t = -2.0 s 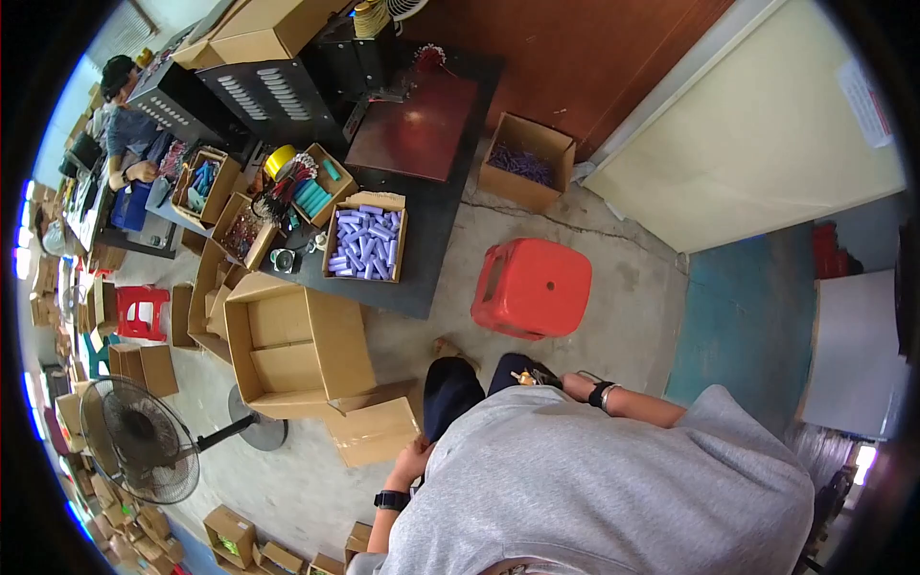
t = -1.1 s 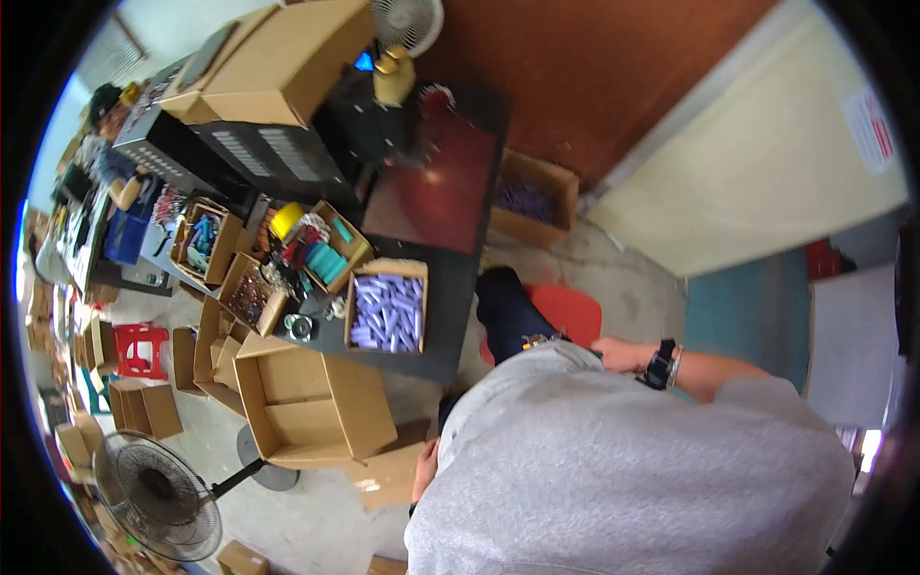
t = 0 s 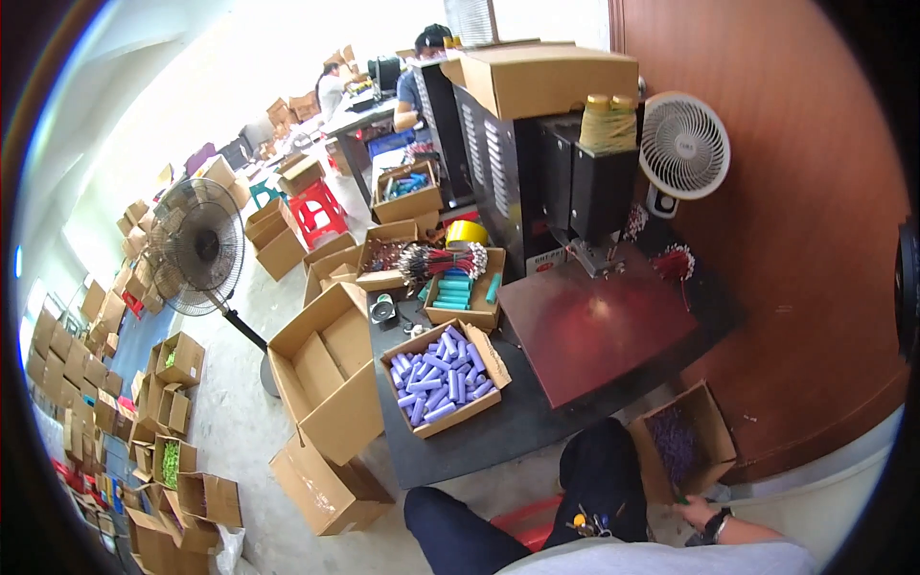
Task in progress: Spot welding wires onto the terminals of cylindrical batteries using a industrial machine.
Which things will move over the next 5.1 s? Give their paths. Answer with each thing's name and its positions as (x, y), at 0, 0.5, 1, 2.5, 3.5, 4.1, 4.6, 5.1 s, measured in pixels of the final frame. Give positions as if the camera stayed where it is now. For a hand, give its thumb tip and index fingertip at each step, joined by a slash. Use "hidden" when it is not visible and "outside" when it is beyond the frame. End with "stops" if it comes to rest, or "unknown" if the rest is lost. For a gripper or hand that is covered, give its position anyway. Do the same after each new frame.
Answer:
green-handled cutting pliers: (680, 497) hidden hidden hidden hidden (715, 494) (683, 529) (670, 540)
left hand: (416, 566)/(409, 559) outside/(408, 573) (423, 557)/(417, 551) outside (444, 543)/(440, 540) (415, 574)/(409, 569) (309, 503)/(304, 494) (290, 458)/(290, 444)
right hand: (673, 513)/(677, 514) (669, 520)/(675, 514) (680, 506)/(686, 499) (692, 532)/(701, 525) (723, 501)/(727, 497) (711, 504)/(716, 497) (681, 540)/(687, 536) (668, 546)/(673, 546)

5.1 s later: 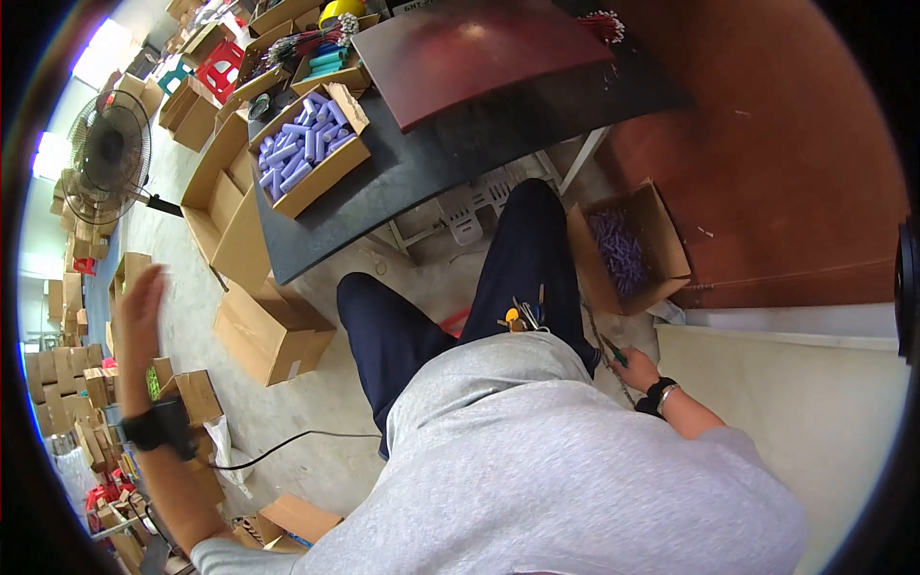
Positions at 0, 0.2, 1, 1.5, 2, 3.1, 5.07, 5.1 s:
green-handled cutting pliers: (617, 354) (608, 331) (549, 290) (565, 293) (570, 305) (505, 79) (487, 28) (487, 28)
left hand: (160, 291)/(161, 277) (325, 355)/(321, 348) (376, 327)/(364, 321) (397, 306)/(385, 305) (425, 297)/(409, 298) (409, 284)/(409, 290) (400, 280)/(396, 293) (400, 279)/(396, 293)
right hand: (615, 361)/(622, 362) (602, 343)/(608, 346) (550, 305)/(553, 300) (559, 306)/(565, 307) (565, 318)/(571, 317) (533, 72)/(530, 112) (506, 10)/(502, 30) (505, 11)/(500, 31)

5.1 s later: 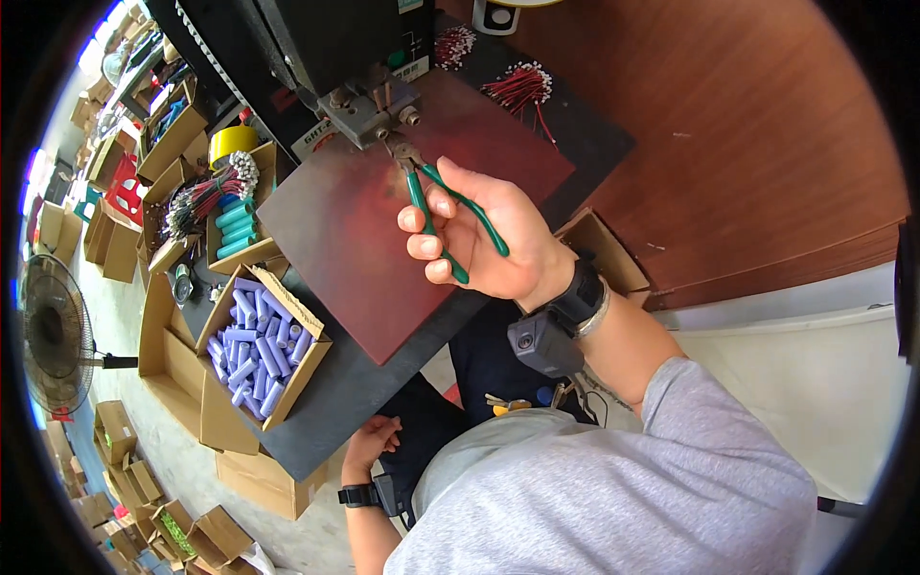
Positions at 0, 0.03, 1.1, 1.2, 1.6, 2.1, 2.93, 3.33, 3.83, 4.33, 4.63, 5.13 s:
green-handled cutting pliers: (436, 201) (435, 203) (421, 207) (416, 207) (420, 207) (417, 199) (414, 209) (466, 232) (506, 376) (508, 321) (545, 243) (601, 183)
right hand: (450, 159)/(457, 208) (448, 160)/(456, 210) (443, 165)/(450, 214) (440, 166)/(449, 215) (443, 166)/(451, 217) (440, 166)/(444, 214) (412, 174)/(402, 214) (489, 200)/(502, 257) (523, 363)/(545, 383) (516, 369)/(529, 345) (535, 285)/(551, 273) (591, 200)/(604, 202)

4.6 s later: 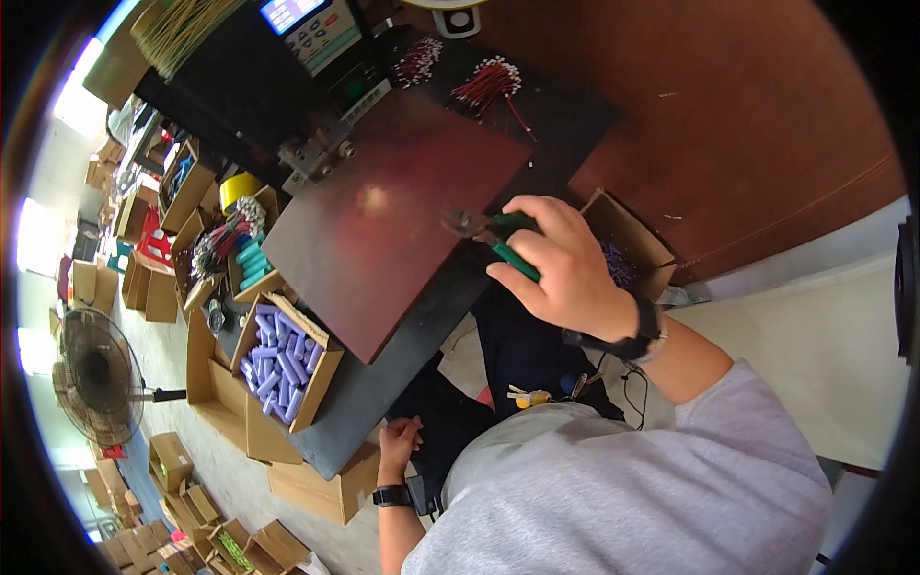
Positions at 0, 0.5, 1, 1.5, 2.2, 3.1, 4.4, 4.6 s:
green-handled cutting pliers: (497, 236) (576, 164) (566, 104) stops
purple cylindrical battery: hidden hidden hidden hidden hidden hidden (267, 376) (257, 393)
left hand: (418, 418)/(421, 428) (417, 415)/(419, 428) (443, 395)/(441, 409) (451, 362)/(443, 355) (425, 390)/(423, 383) (424, 411)/(422, 406) (277, 378)/(269, 375) (266, 381)/(257, 379)
right hand: (498, 277)/(516, 263) (570, 183)/(586, 181) (550, 141)/(559, 119) (553, 342)/(549, 305) (519, 347)/(510, 309) (502, 355)/(484, 329) (567, 328)/(566, 314) (570, 320)/(568, 310)

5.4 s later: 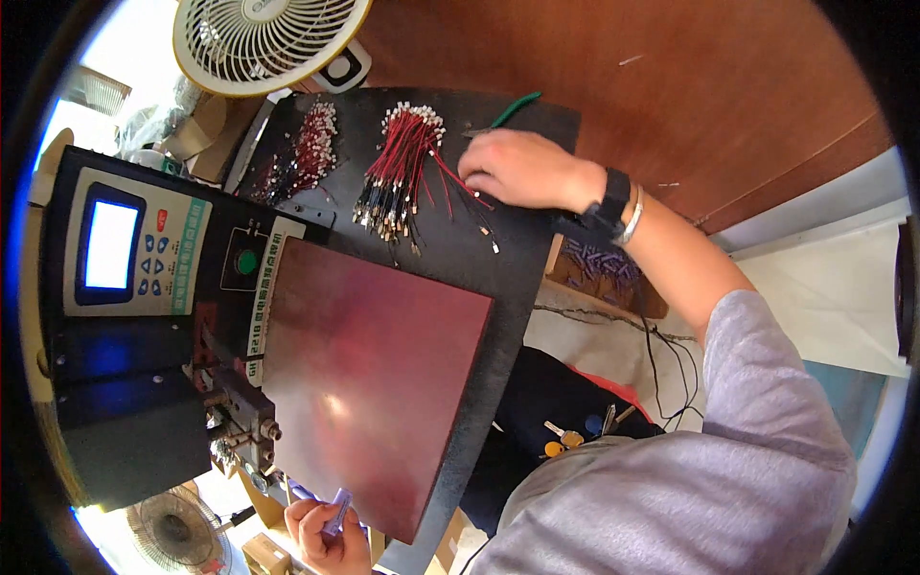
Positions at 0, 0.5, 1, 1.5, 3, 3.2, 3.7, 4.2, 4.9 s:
purple cylindrical battery: (336, 512) (352, 497) (335, 485) (375, 509) (473, 509) (477, 524) (413, 540) (343, 493) (270, 518)
red and black wire lead with white connector: hidden hidden (434, 143) (494, 334) (446, 505) (474, 538) (452, 492) (470, 396) (750, 267)
left hand: (349, 513)/(335, 510) (362, 495)/(343, 492) (345, 483)/(328, 481) (377, 502)/(365, 498) (463, 513)/(459, 493) (458, 524)/(459, 503) (404, 535)/(400, 528) (358, 491)/(338, 491) (276, 523)/(262, 515)
right hand: (477, 182)/(473, 177) (441, 150)/(441, 153) (486, 128)/(481, 120) (563, 325)/(562, 314) (474, 510)/(466, 509) (477, 540)/(463, 537) (456, 514)/(450, 510) (476, 421)/(474, 409) (734, 260)/(734, 254)

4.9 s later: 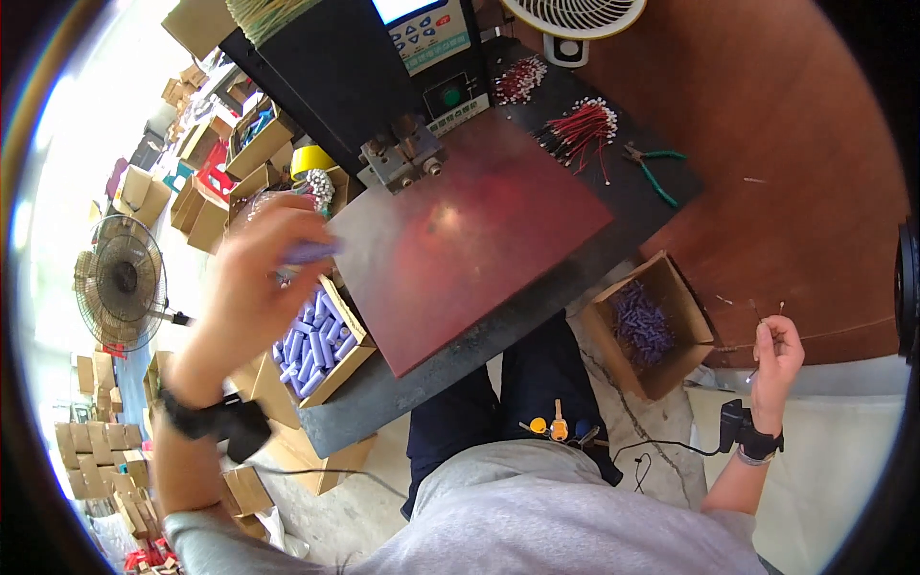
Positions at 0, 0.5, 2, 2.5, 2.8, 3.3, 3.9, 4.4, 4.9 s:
purple cylindrical battery: (310, 252) (438, 231) (435, 203) (435, 205) (440, 191) (430, 202) (438, 196) stops
red and black wire lead with white connector: (769, 342) hidden (466, 193) (470, 198) (472, 187) (465, 197) (465, 192) stops
left hand: (305, 264)/(312, 239) (437, 242)/(434, 224) (446, 217)/(436, 196) (446, 218)/(437, 201) (448, 210)/(436, 195) (442, 217)/(434, 201) (448, 215)/(437, 202) (444, 212)/(433, 198) (445, 207)/(434, 196)
right hand: (760, 330)/(762, 328) (870, 228)/(870, 221) (455, 186)/(456, 186) (455, 191)/(456, 191) (459, 180)/(461, 182) (455, 191)/(458, 193) (456, 187)/(458, 188) stops

